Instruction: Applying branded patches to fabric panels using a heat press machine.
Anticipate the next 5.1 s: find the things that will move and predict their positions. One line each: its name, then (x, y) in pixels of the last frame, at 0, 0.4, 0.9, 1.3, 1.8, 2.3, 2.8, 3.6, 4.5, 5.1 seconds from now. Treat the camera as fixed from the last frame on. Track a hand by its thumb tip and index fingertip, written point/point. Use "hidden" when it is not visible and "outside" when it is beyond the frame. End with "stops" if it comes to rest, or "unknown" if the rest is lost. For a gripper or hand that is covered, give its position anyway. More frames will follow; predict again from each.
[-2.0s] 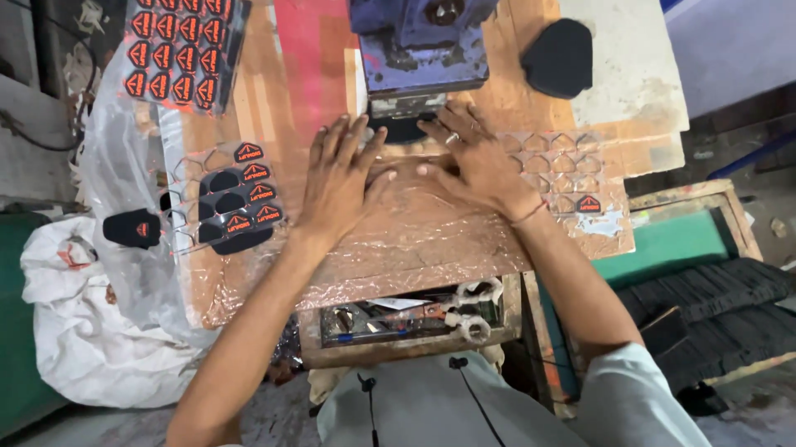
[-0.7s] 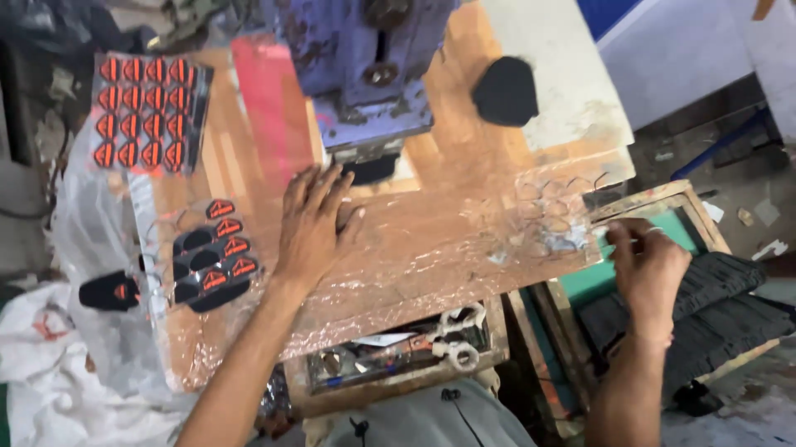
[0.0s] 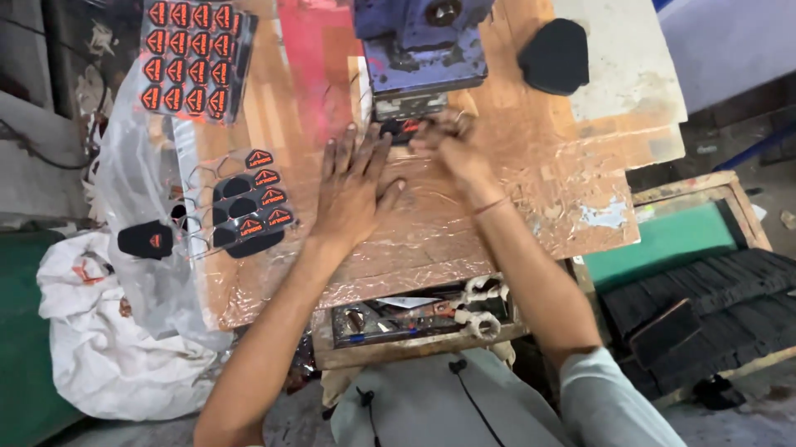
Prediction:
clear transfer sheet with one orange logo patch: (371, 99) (351, 105) (346, 92) stops
clear transfer sheet with several orange logo patches: (234, 205) (234, 205) (234, 205) (234, 205) (234, 205) (182, 246) (358, 179) (376, 226) (539, 141) (554, 164)
black fabric panel: (249, 220) (249, 220) (249, 220) (249, 220) (249, 220) (190, 262) (371, 197) (367, 215) (253, 209) hidden
left hand: (401, 184)/(384, 139) (405, 182)/(385, 132) (407, 176)/(383, 128) (407, 177)/(381, 125) (408, 176)/(383, 123) (210, 259)/(179, 234) (377, 201)/(343, 167) (355, 194)/(329, 213) (312, 223)/(314, 192) (378, 152)/(391, 116)
right hand: (423, 132)/(422, 117) (418, 123)/(429, 124) (434, 157)/(437, 135) (423, 165)/(426, 125) (425, 163)/(428, 121) (470, 222)/(469, 194) (406, 202)/(407, 189) (406, 273)/(390, 257) (574, 179)/(584, 158) (592, 154)/(627, 134)

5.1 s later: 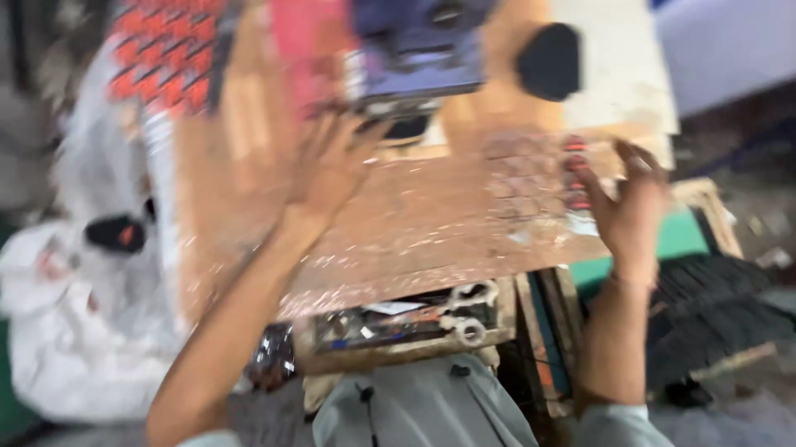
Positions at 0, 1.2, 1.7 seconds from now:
left hand: (366, 157)/(380, 122) (369, 172)/(352, 121) (388, 171)/(383, 123)
right hand: (575, 170)/(609, 152) (408, 185)/(413, 133) (418, 170)/(427, 129)

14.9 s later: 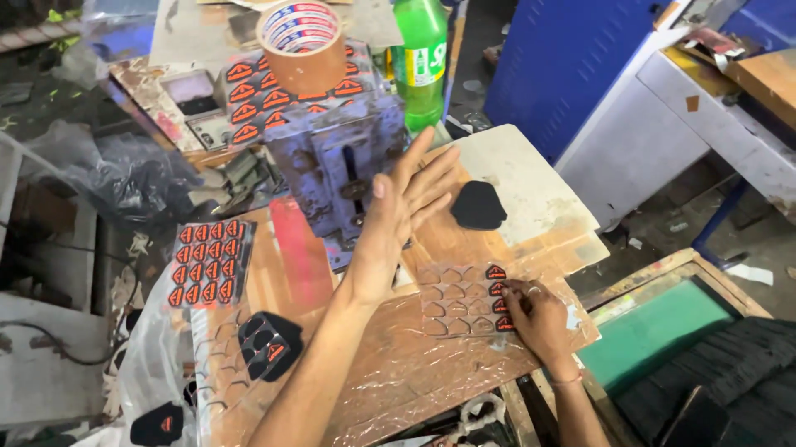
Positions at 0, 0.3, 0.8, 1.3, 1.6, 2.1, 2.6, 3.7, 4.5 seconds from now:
left hand: (377, 181)/(430, 133) (377, 245)/(433, 191) (390, 338)/(434, 330) (391, 348)/(414, 341) (391, 350)/(415, 343) (380, 352)/(405, 341) (409, 350)/(415, 328) (582, 385)/(535, 295) (504, 376)/(475, 305)

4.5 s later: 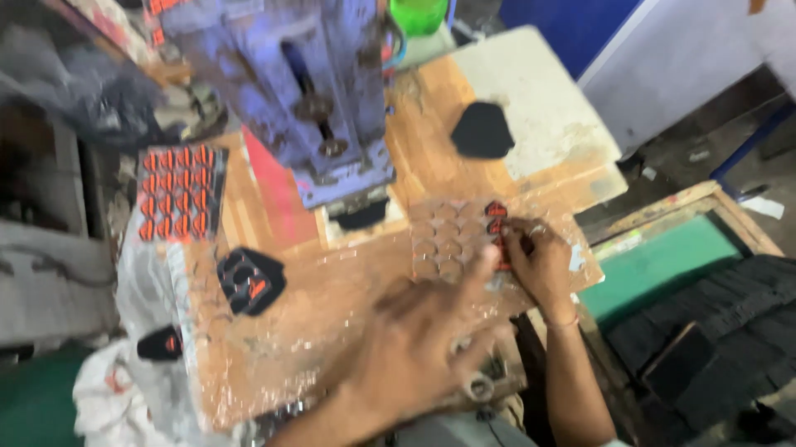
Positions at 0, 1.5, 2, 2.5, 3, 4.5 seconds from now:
clear transfer sheet with one orange logo patch: (224, 286) (224, 286) (224, 286) (224, 286) (224, 286) (254, 342)
clear transfer sheet with several orange logo patches: (460, 241) (344, 235) (343, 238) (347, 251) (336, 233) (336, 233)
black fabric panel: (250, 281) (250, 281) (250, 281) (250, 281) (250, 281) (281, 314)
left hand: (499, 331)/(469, 254) (349, 262)/(338, 226) (350, 261)/(340, 223) (358, 273)/(349, 241) (366, 308)/(349, 275) (277, 298)/(271, 300)
right hand: (508, 231)/(511, 222) (375, 229)/(377, 210) (375, 229)/(378, 211) (391, 253)/(390, 248) (417, 276)/(416, 270) (300, 304)/(293, 294)

